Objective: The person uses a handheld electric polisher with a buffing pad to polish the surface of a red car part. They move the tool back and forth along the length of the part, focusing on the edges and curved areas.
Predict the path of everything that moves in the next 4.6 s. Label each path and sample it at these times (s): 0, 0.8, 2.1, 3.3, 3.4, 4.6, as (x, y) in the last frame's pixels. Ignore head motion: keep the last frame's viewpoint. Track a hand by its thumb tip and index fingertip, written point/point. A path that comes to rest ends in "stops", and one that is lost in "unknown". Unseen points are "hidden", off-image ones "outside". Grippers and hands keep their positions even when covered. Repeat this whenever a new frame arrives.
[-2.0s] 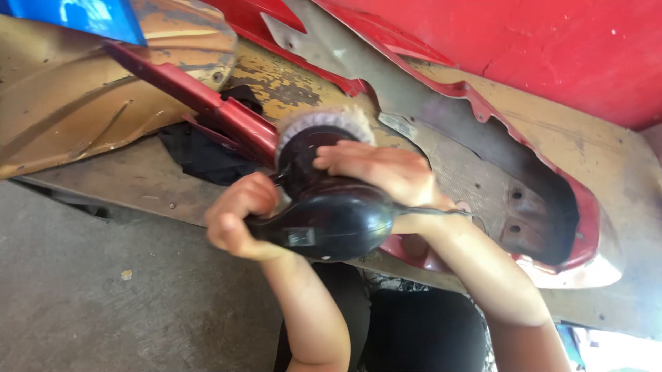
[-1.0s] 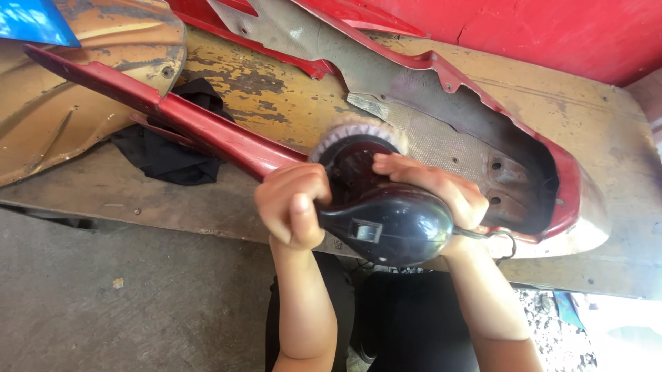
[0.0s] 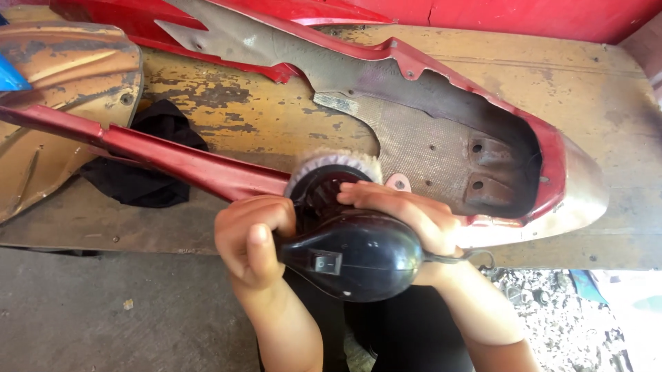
black electric polisher with wool pad: (341, 222) (331, 221) (350, 244) (425, 227) (429, 225) (359, 195)
red and silver U-shaped fairing: (393, 129) (393, 129) (393, 129) (377, 124) (378, 121) (378, 110)
left hand: (264, 222)/(275, 238) (224, 234)/(264, 233) (262, 307)/(291, 263) (294, 183)/(258, 177) (297, 182)/(260, 175) (316, 164)/(338, 153)
right hand: (353, 239)/(361, 196) (348, 242)/(351, 200) (374, 248)/(372, 224) (398, 249)/(466, 203) (406, 245)/(479, 200) (364, 214)/(419, 175)

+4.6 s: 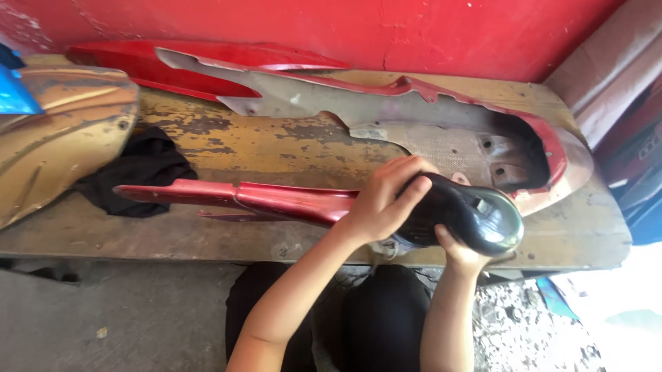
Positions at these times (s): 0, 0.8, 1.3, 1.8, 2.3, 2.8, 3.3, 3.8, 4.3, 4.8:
black electric polisher with wool pad: (445, 210) (453, 220) (455, 229) (463, 236) (461, 236) (462, 238) (457, 238) (452, 239) (440, 231) (420, 223)
left hand: (430, 182)/(433, 173) (433, 207)/(418, 199) (430, 208)/(420, 206) (460, 242)/(436, 228) (459, 244)/(434, 230) (463, 252)/(454, 223) (458, 250)/(450, 227) (443, 249)/(431, 227) (429, 242)/(409, 219) (412, 234)/(387, 218)
right hand: (438, 227)/(483, 192) (430, 237)/(496, 208) (432, 245)/(497, 218) (445, 248)/(509, 223) (444, 259)/(495, 219) (448, 262)/(489, 215) (447, 229)/(477, 204) (467, 224)/(484, 210) (449, 202)/(476, 189) (433, 228)/(442, 191)

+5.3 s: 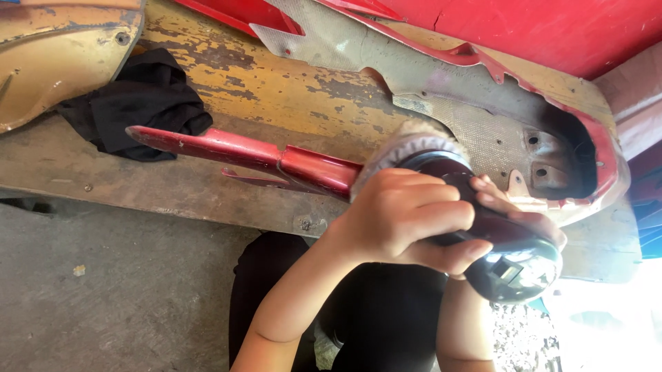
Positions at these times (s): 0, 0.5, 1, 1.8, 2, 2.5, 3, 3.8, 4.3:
black electric polisher with wool pad: (478, 217) (464, 206) (461, 206) (405, 184) (434, 196) (408, 184) (391, 183) (391, 189) (375, 198)
left hand: (484, 250)/(455, 227) (464, 233)/(433, 213) (462, 231)/(430, 212) (364, 182)/(338, 183) (413, 208)/(375, 201) (371, 172)/(343, 183) (352, 168)/(324, 183) (366, 205)/(327, 204) (340, 224)/(303, 213)
right hand: (467, 227)/(494, 201) (474, 204)/(490, 195) (464, 206)/(478, 191) (439, 173)/(447, 157) (403, 219)/(475, 176) (378, 221)/(446, 156) (397, 190)/(428, 154) (432, 185)/(429, 164) (414, 189)/(413, 175)

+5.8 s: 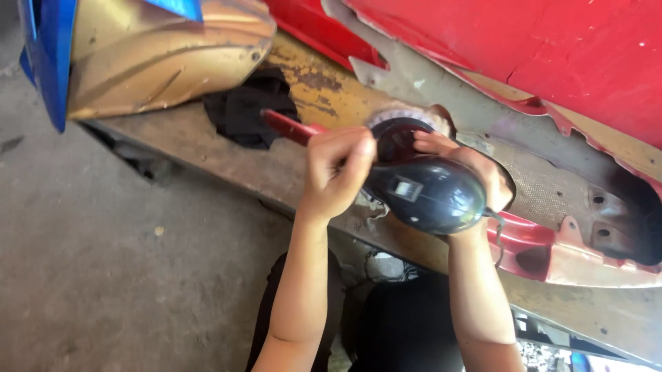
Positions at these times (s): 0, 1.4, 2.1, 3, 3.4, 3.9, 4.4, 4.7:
black electric polisher with wool pad: (416, 174) (357, 163) (375, 172) (308, 154) (285, 135) (275, 139) (296, 156) (318, 167)
left hand: (375, 137)/(360, 160) (292, 140)/(300, 164) (322, 154)/(321, 171) (228, 140)/(255, 167) (182, 134)/(233, 154) (161, 154)/(211, 176) (196, 180)/(236, 194) (212, 169)/(251, 195)
right hand: (436, 160)/(427, 150) (404, 181)/(404, 161) (432, 182)/(430, 170) (349, 170)/(354, 152) (314, 150)/(314, 133) (280, 153)/(277, 150) (299, 176)/(298, 176) (325, 184)/(325, 179)

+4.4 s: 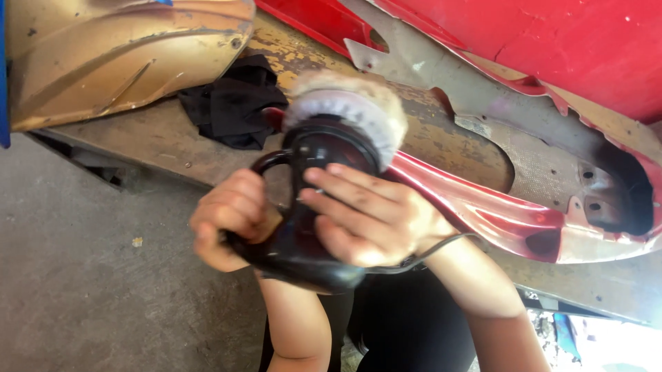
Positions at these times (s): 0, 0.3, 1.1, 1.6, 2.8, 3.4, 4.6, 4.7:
black electric polisher with wool pad: (319, 188) (345, 199) (409, 207) (437, 218) (469, 239) (495, 242) (521, 226) (518, 223)
left hand: (207, 229)/(250, 234) (227, 218)/(269, 235) (318, 215)/(334, 230) (392, 229)/(367, 235) (457, 257)/(437, 253) (485, 263)/(476, 251) (519, 207)/(486, 210) (515, 205)/(482, 207)
right hand: (328, 213)/(330, 217) (356, 217)/(359, 215) (432, 220)/(434, 209) (470, 235)/(480, 242) (492, 252)/(518, 261) (485, 244)/(516, 234) (474, 246)/(557, 213) (477, 248)/(557, 214)

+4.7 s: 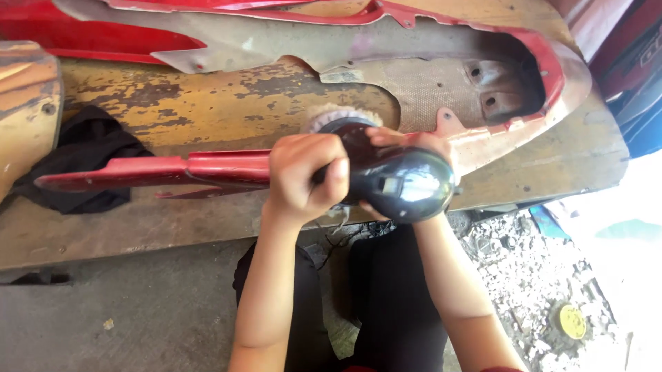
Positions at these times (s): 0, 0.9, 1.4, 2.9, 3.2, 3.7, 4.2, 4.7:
black electric polisher with wool pad: (378, 168) (396, 177) (403, 183) (399, 190) (394, 177) (418, 180) (435, 184) (446, 186)
left hand: (348, 158)/(330, 169) (370, 149)/(350, 165) (387, 169)/(364, 179) (386, 185)/(362, 190) (367, 167)/(351, 176) (393, 173)/(375, 178) (420, 176)/(400, 180) (436, 182)/(413, 185)
right hand: (366, 205)/(418, 140) (368, 210)/(411, 149) (437, 179)/(424, 172) (384, 219)/(426, 175) (391, 189)/(430, 160) (413, 182)/(456, 164) (418, 205)/(473, 173) (430, 204)/(481, 178)

